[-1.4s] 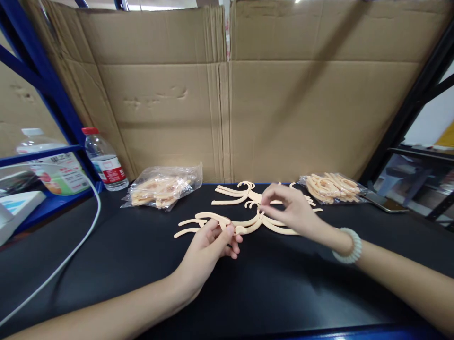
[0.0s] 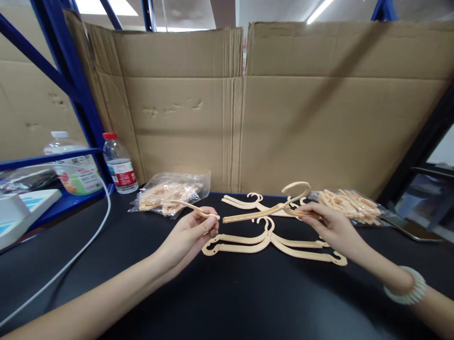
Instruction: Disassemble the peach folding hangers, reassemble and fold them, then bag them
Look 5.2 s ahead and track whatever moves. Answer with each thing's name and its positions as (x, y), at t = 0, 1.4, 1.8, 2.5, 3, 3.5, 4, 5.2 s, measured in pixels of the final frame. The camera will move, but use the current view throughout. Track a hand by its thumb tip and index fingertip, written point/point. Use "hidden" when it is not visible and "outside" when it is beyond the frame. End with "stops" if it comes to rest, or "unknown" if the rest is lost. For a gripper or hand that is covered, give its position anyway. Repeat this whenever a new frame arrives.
peach folding hanger: (282, 206) (282, 216) (280, 222) (273, 197) (260, 228) (267, 248) (273, 244) (273, 238)
peach hanger end piece: (199, 211) (206, 216) (203, 218) (194, 219) (184, 270) (193, 249) (198, 249) (201, 242)
left hand: (219, 218)/(215, 219) (225, 235)/(216, 232) (222, 241)/(212, 234) (220, 221)/(215, 228) (251, 314)/(263, 308) (247, 310)/(262, 305) (248, 315)/(266, 298) (251, 297)/(268, 280)
right hand: (302, 217)/(297, 215) (306, 219)/(298, 217) (307, 223)/(298, 222) (306, 224)/(295, 216) (297, 243)/(294, 250) (307, 259)/(313, 267) (315, 260)/(311, 256) (309, 203)/(301, 205)

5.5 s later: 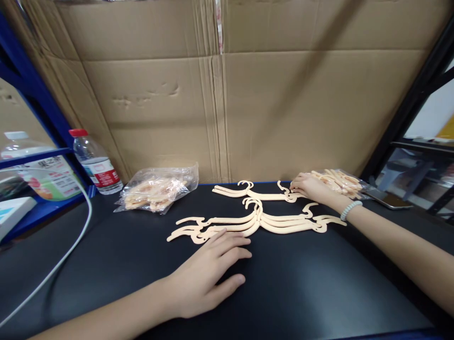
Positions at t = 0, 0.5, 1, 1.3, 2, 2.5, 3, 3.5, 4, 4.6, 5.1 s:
peach folding hanger: (248, 192) (248, 192) (248, 192) (249, 193) (250, 183) (262, 194) (269, 188) (269, 193) (268, 196) (258, 194) (251, 185)
peach hanger end piece: (293, 187) (292, 181) (224, 235) (219, 230) (199, 212) (187, 201) (191, 200) (195, 200) (200, 201) (189, 207) (177, 208)
left hand: (240, 278)/(255, 261) (241, 266)/(253, 253) (241, 238)/(239, 249) (234, 232)/(232, 243) (223, 223)/(218, 230) (208, 212)/(205, 215) (210, 213)/(208, 215) (212, 215)/(209, 215) (214, 218)/(209, 221) (210, 221)/(199, 221) (199, 216)/(197, 214)
right hand: (293, 188)/(292, 194) (292, 180)/(292, 179) (246, 251)/(244, 246) (280, 198)/(274, 195) (282, 192)/(282, 193) (291, 196)/(291, 198) (294, 195)/(293, 194) (295, 195)/(294, 195) (295, 195)/(293, 196) (294, 199)/(289, 200) (293, 201)/(287, 201)

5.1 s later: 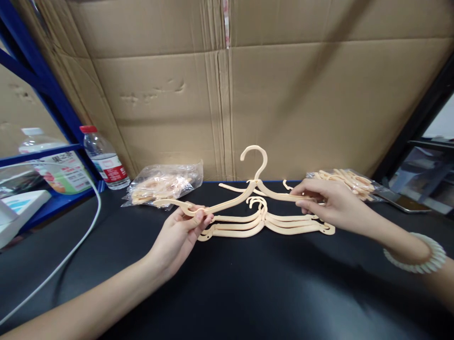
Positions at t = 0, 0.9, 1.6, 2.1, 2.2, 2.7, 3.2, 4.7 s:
peach folding hanger: (255, 183) (264, 223) (263, 223) stops
peach hanger end piece: (180, 204) (186, 238) (190, 232) (193, 226) (193, 226) (193, 226) (193, 226) hidden
peach hanger end piece: (287, 186) (287, 186) (287, 186) (287, 186) (287, 186) (287, 186) (288, 186) (208, 221)
left hand: (202, 213)/(200, 211) (236, 276)/(245, 279) (237, 276)/(246, 268) (239, 276)/(250, 261) (240, 275)/(252, 262) (240, 275)/(255, 263) (238, 274)/(253, 264) (234, 230)/(229, 236)
right hand: (299, 200)/(293, 201) (311, 235)/(306, 236) (311, 227)/(309, 230) (297, 207)/(297, 210) (298, 198)/(295, 200) (301, 188)/(288, 187) (292, 192)/(290, 197) (282, 191)/(282, 192)

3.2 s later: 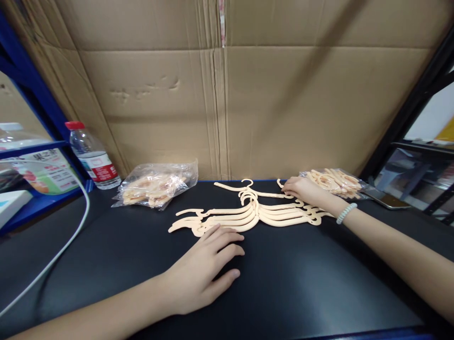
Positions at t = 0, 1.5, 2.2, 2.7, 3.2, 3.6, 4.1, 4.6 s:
peach folding hanger: (249, 188) (246, 184) (268, 186) (270, 192) (263, 198) (253, 189) (254, 179) (265, 194)
peach hanger end piece: (282, 185) (206, 218) (186, 199) (193, 201) (186, 205) (177, 207) (179, 211) (198, 225)
left hand: (234, 271)/(248, 261) (229, 229)/(224, 235) (208, 208)/(204, 210) (214, 212)/(210, 215) (208, 223)/(198, 219) (205, 217)/(193, 216) (202, 214)/(203, 212) (238, 257)/(243, 290)
right hand: (286, 191)/(284, 196) (276, 190)/(276, 191) (290, 198)/(295, 198) (293, 196)/(296, 196) (291, 196)/(292, 198) (289, 200)/(290, 202) (292, 200)/(293, 199) (304, 217)/(308, 212)

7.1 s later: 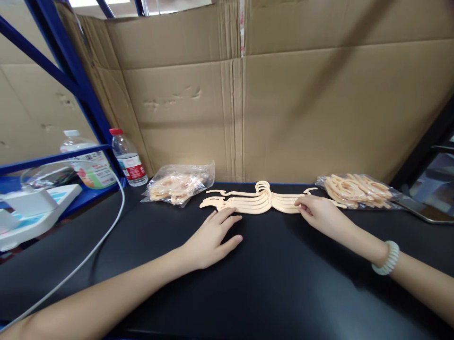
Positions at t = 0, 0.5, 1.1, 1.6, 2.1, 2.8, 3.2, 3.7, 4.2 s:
peach folding hanger: (272, 205) (271, 205) (271, 205) (272, 205) (272, 205) (272, 193) (287, 181) (270, 202) (266, 203)
peach hanger end piece: hidden hidden hidden hidden hidden (215, 215) (217, 204) (232, 204) hidden
left hand: (239, 237)/(243, 220) (235, 235)/(241, 215) (236, 234)/(245, 234) (236, 237)/(246, 238) (237, 237)/(248, 239) (239, 238)/(247, 234) (238, 226)/(238, 215) (239, 228)/(235, 204) (236, 220)/(241, 214)
right hand: (304, 206)/(296, 208) (302, 212)/(297, 214) (310, 210)/(304, 209) (313, 210)/(309, 210) (307, 212)/(305, 213) (310, 207)/(313, 209) (316, 204)/(313, 202) (307, 218)/(304, 220) (311, 211)/(307, 215)

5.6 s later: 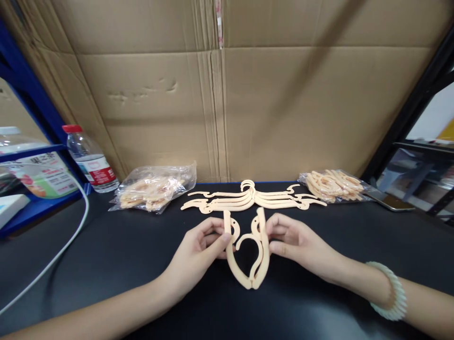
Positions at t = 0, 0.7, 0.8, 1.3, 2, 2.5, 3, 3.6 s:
peach folding hanger: (250, 269) (252, 265) (253, 268) (251, 266) (250, 257) (249, 255) (249, 255) (246, 252)
left hand: (236, 233)/(232, 234) (238, 242)/(239, 232) (242, 246)/(243, 233) (241, 244)/(238, 237) (233, 248)/(238, 231) (229, 250)/(237, 238) (227, 245)/(234, 235) (238, 290)/(260, 252)
right hand: (268, 248)/(269, 239) (266, 278)/(245, 243) (269, 285)/(246, 248) (267, 284)/(266, 273) (269, 266)/(251, 225) (282, 216)/(274, 210) (315, 183)/(307, 184) (300, 195)/(294, 198)

